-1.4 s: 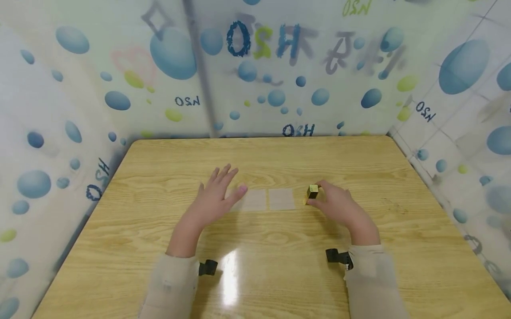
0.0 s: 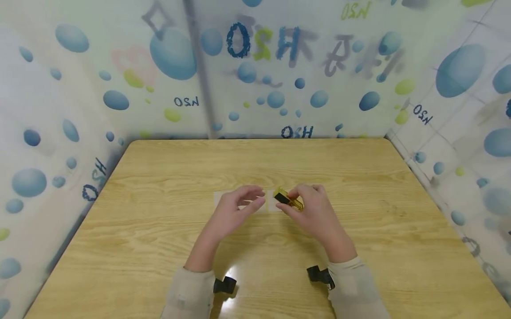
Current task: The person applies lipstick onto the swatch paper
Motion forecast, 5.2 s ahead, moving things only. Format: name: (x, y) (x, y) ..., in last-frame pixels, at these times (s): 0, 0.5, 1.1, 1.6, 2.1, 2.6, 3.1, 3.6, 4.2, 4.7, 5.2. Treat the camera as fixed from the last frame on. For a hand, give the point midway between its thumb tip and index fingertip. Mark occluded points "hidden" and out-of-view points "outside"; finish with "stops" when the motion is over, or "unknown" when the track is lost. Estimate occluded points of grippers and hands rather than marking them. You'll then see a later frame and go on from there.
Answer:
gold lipstick tube: (295, 203) (283, 203) (279, 198) (277, 200) (283, 198) (280, 196) (280, 196) (280, 193) (282, 189) stops
black and gold lipstick cap: (282, 196) (267, 199) (260, 196) (258, 199) (262, 198) (260, 195) (260, 196) (248, 191) (237, 188) (235, 185) (221, 182)
left hand: (260, 194) (266, 199) (268, 198) (267, 200) (270, 199) (269, 196) (268, 196) (254, 193) (243, 190) (239, 187) (220, 182)
right hand: (279, 203) (265, 204) (261, 200) (259, 204) (263, 204) (262, 200) (265, 198) (267, 196) (269, 193) stops

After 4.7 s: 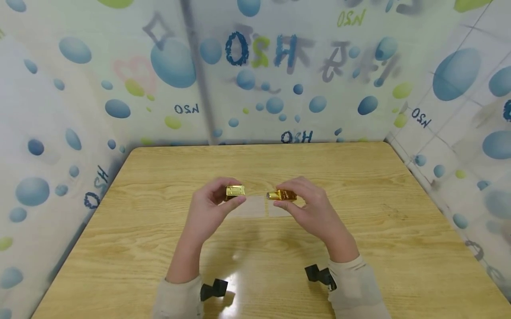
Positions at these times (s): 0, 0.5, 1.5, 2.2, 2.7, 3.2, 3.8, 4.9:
black and gold lipstick cap: (235, 191) (221, 187) (195, 204) (195, 208) stops
left hand: (239, 192) (220, 187) (197, 203) (196, 209) (195, 210) (195, 209) (194, 203) (224, 191)

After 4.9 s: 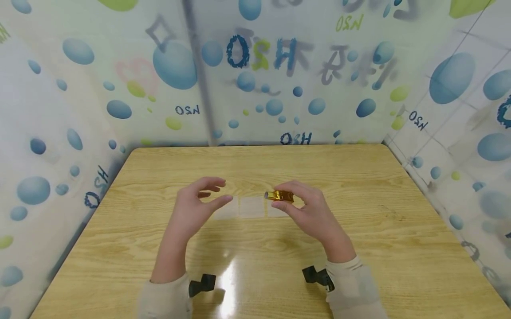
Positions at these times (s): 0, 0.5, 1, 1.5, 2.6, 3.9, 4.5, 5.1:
gold lipstick tube: (279, 196) (276, 196) (272, 195) (274, 208) (273, 205) (276, 203) (277, 203) (276, 194)
left hand: (224, 190) (251, 192) (264, 195) (273, 196) (271, 196) (273, 193) (274, 195) (275, 185)

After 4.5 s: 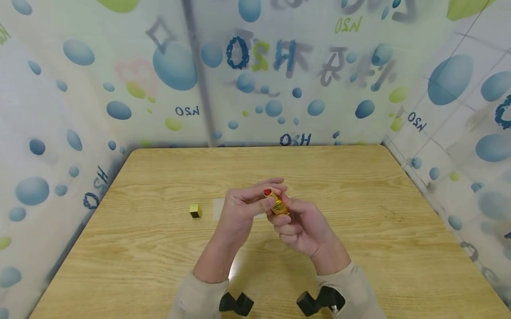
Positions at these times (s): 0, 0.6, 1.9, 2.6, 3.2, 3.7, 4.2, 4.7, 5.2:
gold lipstick tube: (277, 203) (276, 195) (272, 189) (267, 196) (265, 199) (263, 193) (265, 192) stops
left hand: (274, 195) (274, 186) (267, 178) (267, 190) (267, 191) (267, 184) stops
right hand: (272, 199) (273, 195) (262, 192) (262, 203) (260, 202) (258, 193) stops

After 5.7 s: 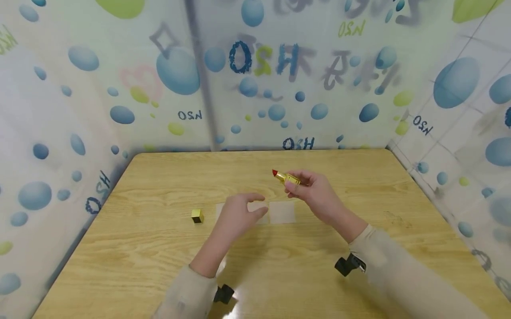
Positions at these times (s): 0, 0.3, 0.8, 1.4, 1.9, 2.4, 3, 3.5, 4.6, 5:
gold lipstick tube: (288, 178) (289, 183) (289, 191) (285, 194) (287, 194) (291, 194) (290, 196) (290, 198) (291, 205) (291, 208)
left hand: (263, 203) (263, 209) (267, 211) stops
right hand: (281, 179) (282, 184) (282, 194) (279, 197) (281, 197) (284, 196) (281, 201) (282, 201) (283, 210) (282, 212)

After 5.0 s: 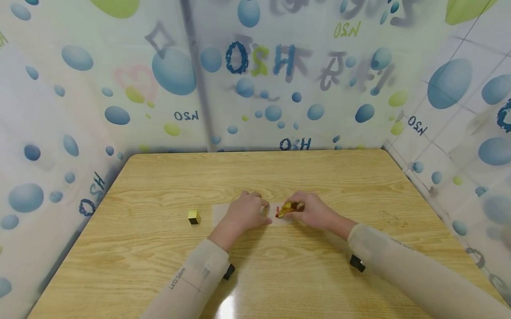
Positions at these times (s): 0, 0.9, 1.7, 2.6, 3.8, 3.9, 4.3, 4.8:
gold lipstick tube: (288, 208) (288, 205) (288, 200) (288, 198) (293, 185) (294, 185) (293, 185) (282, 183)
left hand: (267, 214) (266, 214) (266, 214) (267, 214) (266, 214) (266, 212) (258, 204) (239, 212)
right hand: (279, 212) (279, 210) (280, 204) (281, 202) (288, 186) (288, 187) (287, 187) (275, 187)

